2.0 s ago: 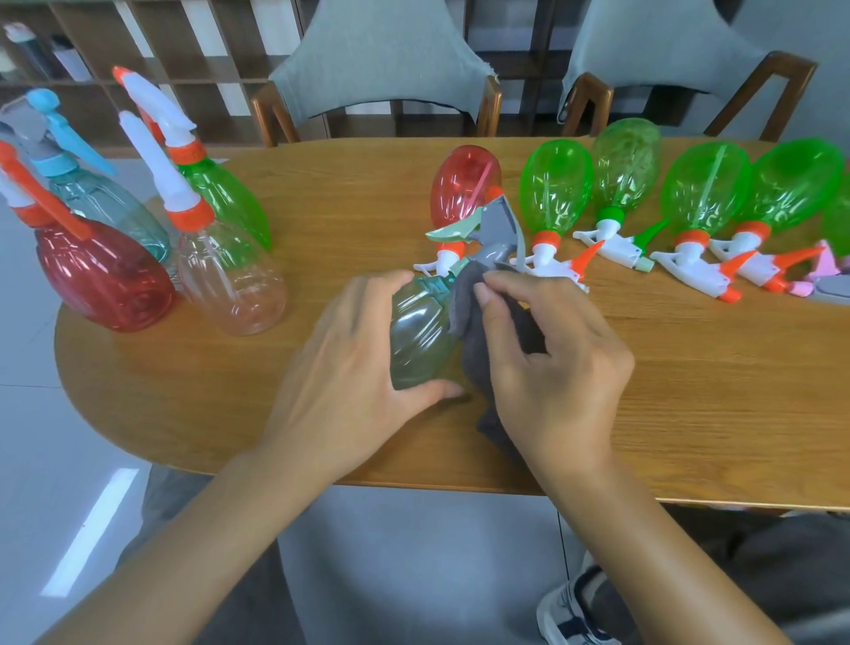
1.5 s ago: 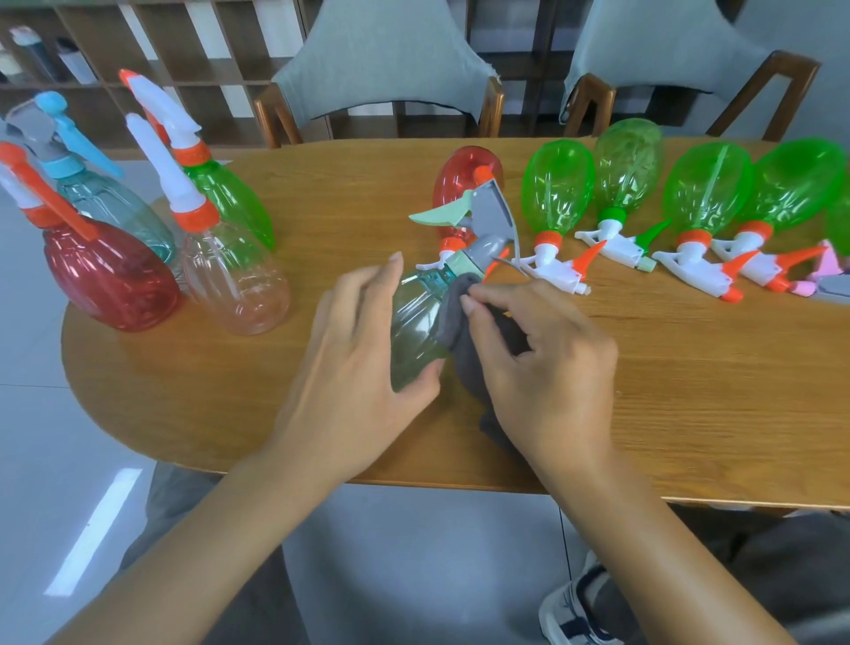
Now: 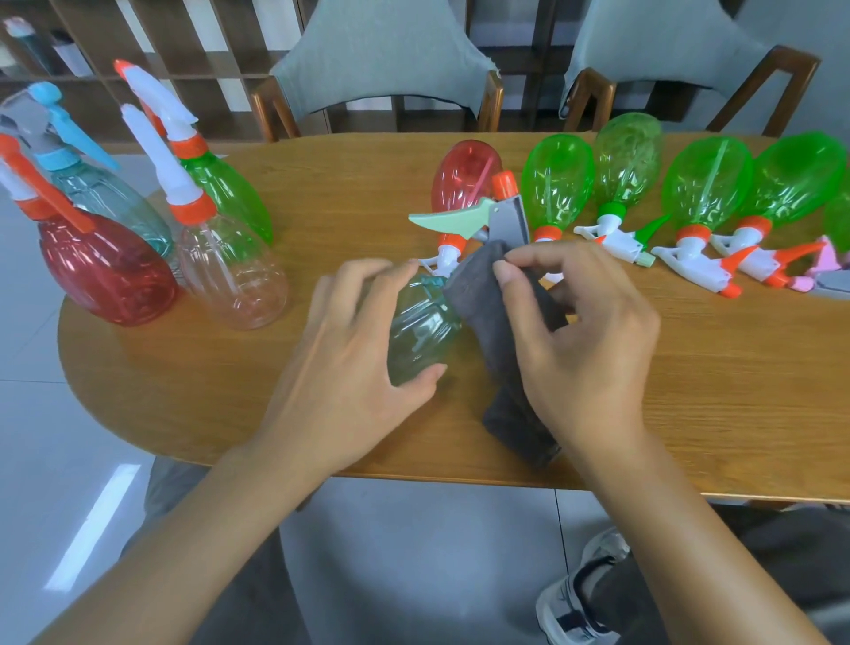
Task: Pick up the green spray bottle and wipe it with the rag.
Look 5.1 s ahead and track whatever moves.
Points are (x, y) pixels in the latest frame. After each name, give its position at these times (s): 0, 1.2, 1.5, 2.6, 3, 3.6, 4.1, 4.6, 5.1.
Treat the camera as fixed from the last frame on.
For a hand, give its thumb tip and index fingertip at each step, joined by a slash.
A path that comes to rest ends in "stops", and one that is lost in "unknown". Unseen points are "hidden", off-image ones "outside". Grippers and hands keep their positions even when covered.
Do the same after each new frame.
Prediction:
translucent green spray bottle with gray head: (428, 314) (424, 323) (420, 303) (425, 304) (415, 303) (408, 300) (397, 285) (391, 282) (409, 276)
dark gray rag: (502, 348) (472, 343) (487, 344) (512, 371) (504, 371) (494, 367) (501, 362) (504, 363) (491, 362)
left hand: (438, 372)/(411, 268) (449, 374)/(410, 280) (441, 359)/(392, 269) (426, 366)/(417, 272) (421, 362)/(409, 270) (428, 365)/(394, 267) (420, 336)/(369, 246) (416, 346)/(354, 255) (410, 327)/(360, 247)
right hand: (520, 265)/(518, 269) (489, 291)/(486, 287) (495, 283)/(499, 280) (529, 276)/(494, 273) (516, 290)/(511, 256) (503, 289)/(493, 252) (521, 278)/(509, 272) (536, 279)/(524, 277) (538, 288)/(513, 277)

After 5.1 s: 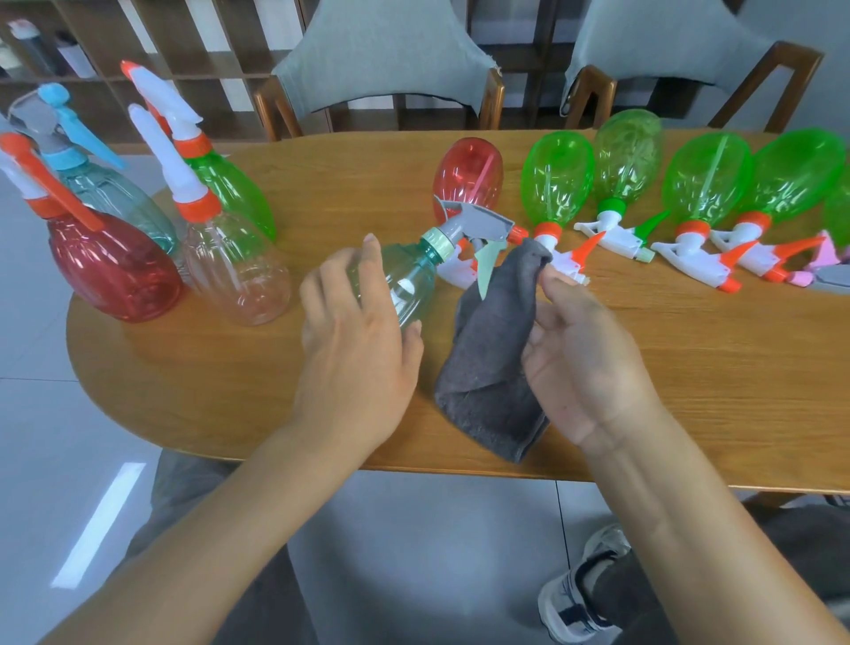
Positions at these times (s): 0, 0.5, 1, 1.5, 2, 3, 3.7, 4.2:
translucent green spray bottle with gray head: (410, 271) (433, 292) (433, 292) (412, 275) (420, 290) (441, 309) (438, 301) (424, 292)
dark gray rag: (491, 356) (496, 364) (500, 366) (494, 387) (535, 336) (541, 363) (549, 355) (543, 344)
left hand: (412, 322)/(362, 243) (435, 355)/(390, 272) (435, 353)/(397, 267) (436, 324)/(375, 255) (429, 343)/(396, 257) (435, 361)/(431, 270) (437, 352)/(424, 262) (430, 344)/(404, 260)
right hand: (538, 283)/(513, 273) (503, 293)/(532, 287) (505, 292)/(534, 286) (492, 328)/(500, 319) (600, 261)/(600, 254) (527, 283)/(545, 265) (534, 303)/(547, 269) (556, 273)/(544, 255)

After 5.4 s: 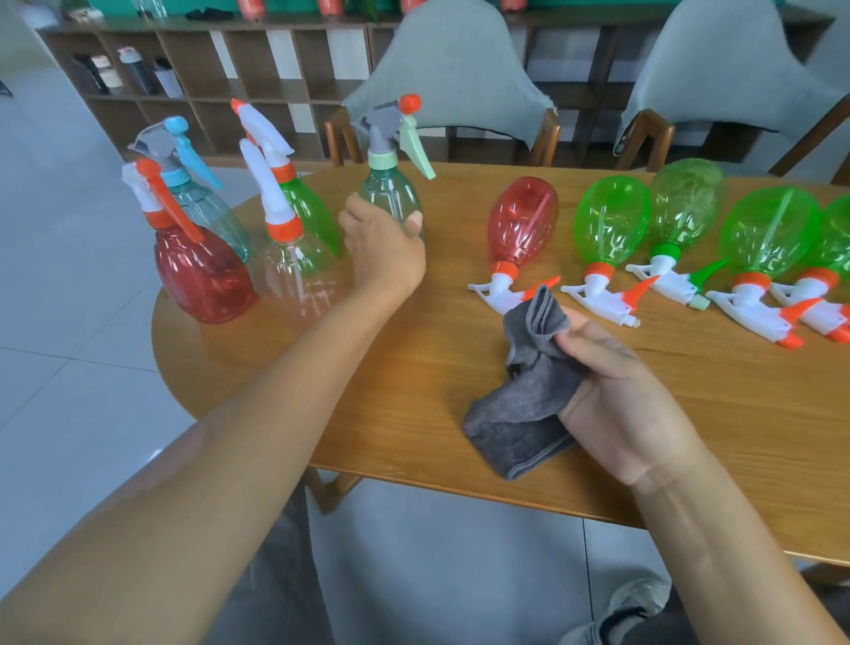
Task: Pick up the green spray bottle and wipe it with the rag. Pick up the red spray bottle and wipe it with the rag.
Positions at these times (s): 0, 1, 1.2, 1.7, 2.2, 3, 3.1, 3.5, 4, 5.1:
dark gray rag: (529, 388) (544, 384) (559, 383) (557, 383) (573, 388) (582, 373) (574, 371) (542, 381) (538, 378) (534, 406)
red spray bottle with white head: (519, 229) (519, 229) (521, 230) (521, 259) (507, 266) (519, 292) (519, 292) (512, 295) stops
left hand: (413, 213)/(351, 193) (503, 296)/(491, 254) (517, 289)/(509, 287) (480, 294)/(459, 290) (463, 257)/(449, 192) (548, 205)/(539, 194) (562, 215)/(547, 197) (569, 212)/(555, 192) (580, 203)/(564, 210) (577, 229)/(529, 202)
right hand: (554, 334)/(525, 311) (583, 316)/(545, 306) (607, 303)/(563, 302) (580, 329)/(563, 309) (596, 318)/(585, 316) (616, 284)/(612, 282) (604, 281)/(597, 276) (558, 287)/(553, 269) (564, 284)/(549, 284) (547, 350)/(561, 325)

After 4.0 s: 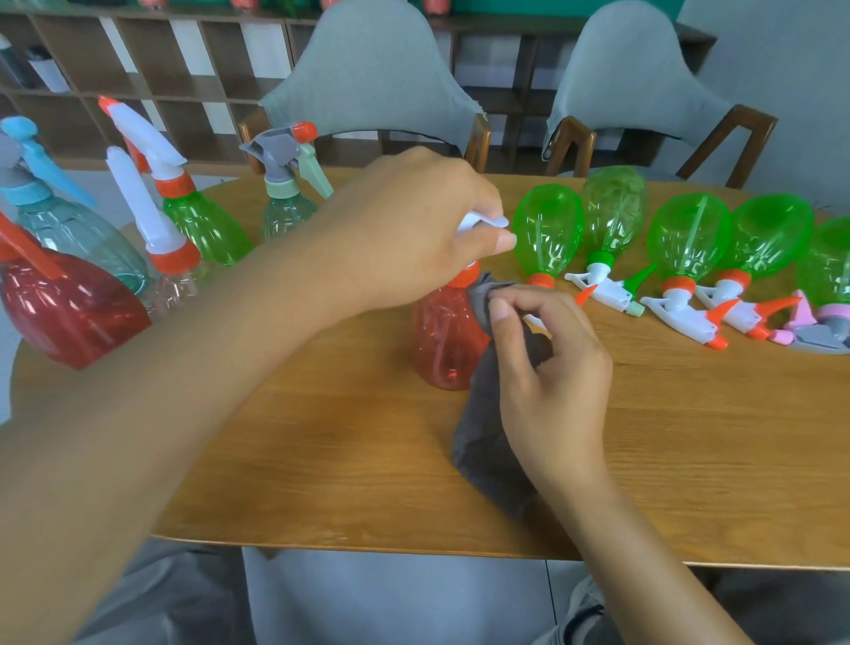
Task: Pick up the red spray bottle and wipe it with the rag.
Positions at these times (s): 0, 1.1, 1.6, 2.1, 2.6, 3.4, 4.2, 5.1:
dark gray rag: (489, 412) (486, 436) (499, 417) (484, 423) (492, 418) (491, 437) (490, 427) (490, 430)
red spray bottle with white head: (449, 330) (449, 322) (450, 336) (445, 350) (437, 350) (453, 344) (442, 352) (435, 351)
left hand: (521, 222)/(503, 226) (518, 249)/(466, 218) (523, 185)/(450, 240) (511, 191)/(455, 243) (518, 194)/(465, 244) (526, 190)/(466, 247) (462, 221)/(505, 191) (471, 218)/(526, 220)
right hand: (509, 307)/(492, 307) (495, 372)/(508, 347) (506, 325)/(542, 295) (496, 333)/(518, 302) (493, 309)/(494, 295) (495, 385)/(504, 337) (498, 335)/(506, 300) (484, 344)/(494, 325)

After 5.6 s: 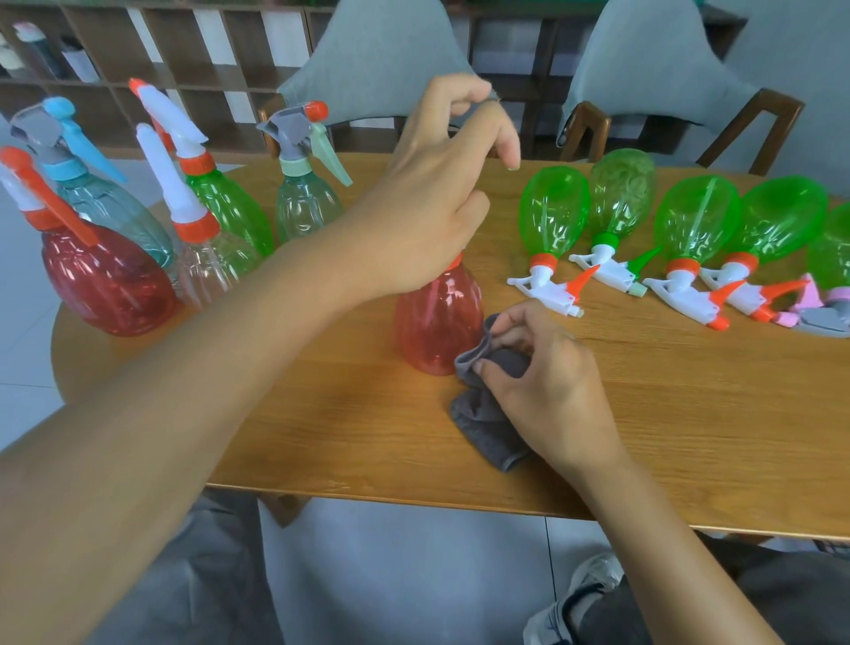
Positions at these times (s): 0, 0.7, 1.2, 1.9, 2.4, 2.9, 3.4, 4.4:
dark gray rag: (486, 406) (485, 388) (469, 388) (476, 408) (483, 386) (478, 344) (467, 389) (482, 382)
red spray bottle with white head: (438, 315) (434, 325) (424, 329) (432, 316) (432, 313) (422, 326) (426, 330) (437, 319)
left hand: (446, 195)/(502, 162) (467, 193)/(488, 152) (469, 183)/(487, 148) (477, 163)/(482, 155) (526, 187)/(485, 190) (524, 171)/(486, 191) (528, 173)/(485, 193) (555, 163)/(463, 208)
right hand: (480, 364)/(494, 336) (492, 301)/(500, 266) (481, 311)/(480, 296) (469, 366)/(482, 344) (496, 302)/(517, 274) (477, 322)/(473, 299) (473, 301)/(495, 266) (499, 296)/(532, 288)

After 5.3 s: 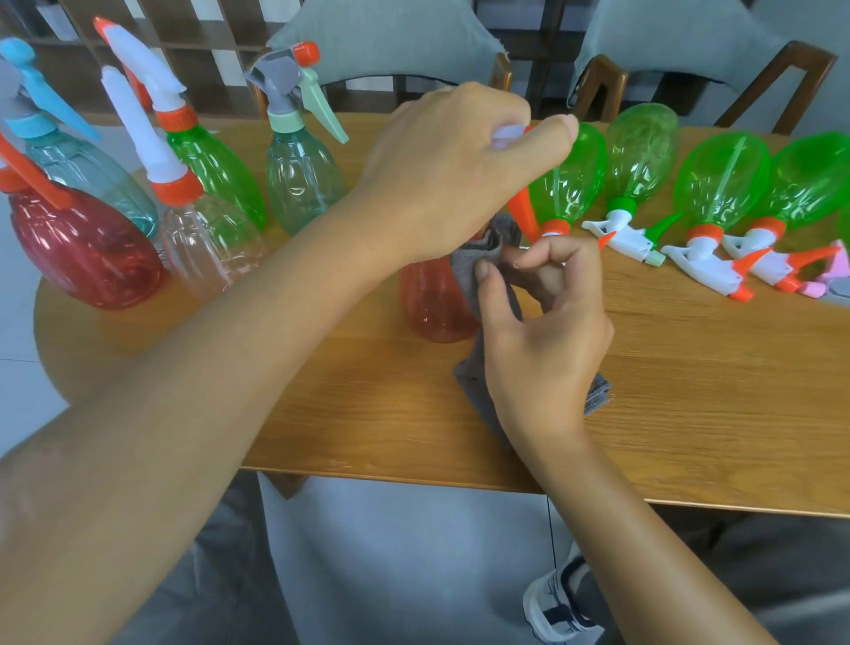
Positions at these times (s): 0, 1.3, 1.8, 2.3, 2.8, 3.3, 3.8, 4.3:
dark gray rag: (475, 356) (495, 369) (497, 362) (491, 384) (498, 366) (483, 299) (489, 366) (491, 379)
red spray bottle with white head: (437, 293) (443, 299) (442, 301) (455, 281) (446, 279) (433, 288) (440, 275) (446, 272)
left hand: (568, 108)/(506, 162) (544, 140)/(522, 164) (534, 152)/(523, 167) (538, 128)/(562, 137) (468, 172)/(536, 150) (476, 151)/(528, 166) (500, 136)/(530, 158) (505, 181)/(475, 136)
right hand: (491, 265)/(529, 266) (493, 289)/(515, 265) (498, 261)/(504, 252) (483, 333)/(494, 318) (508, 268)/(524, 235) (489, 276)/(492, 256) (492, 289)/(502, 277) (499, 317)/(512, 289)

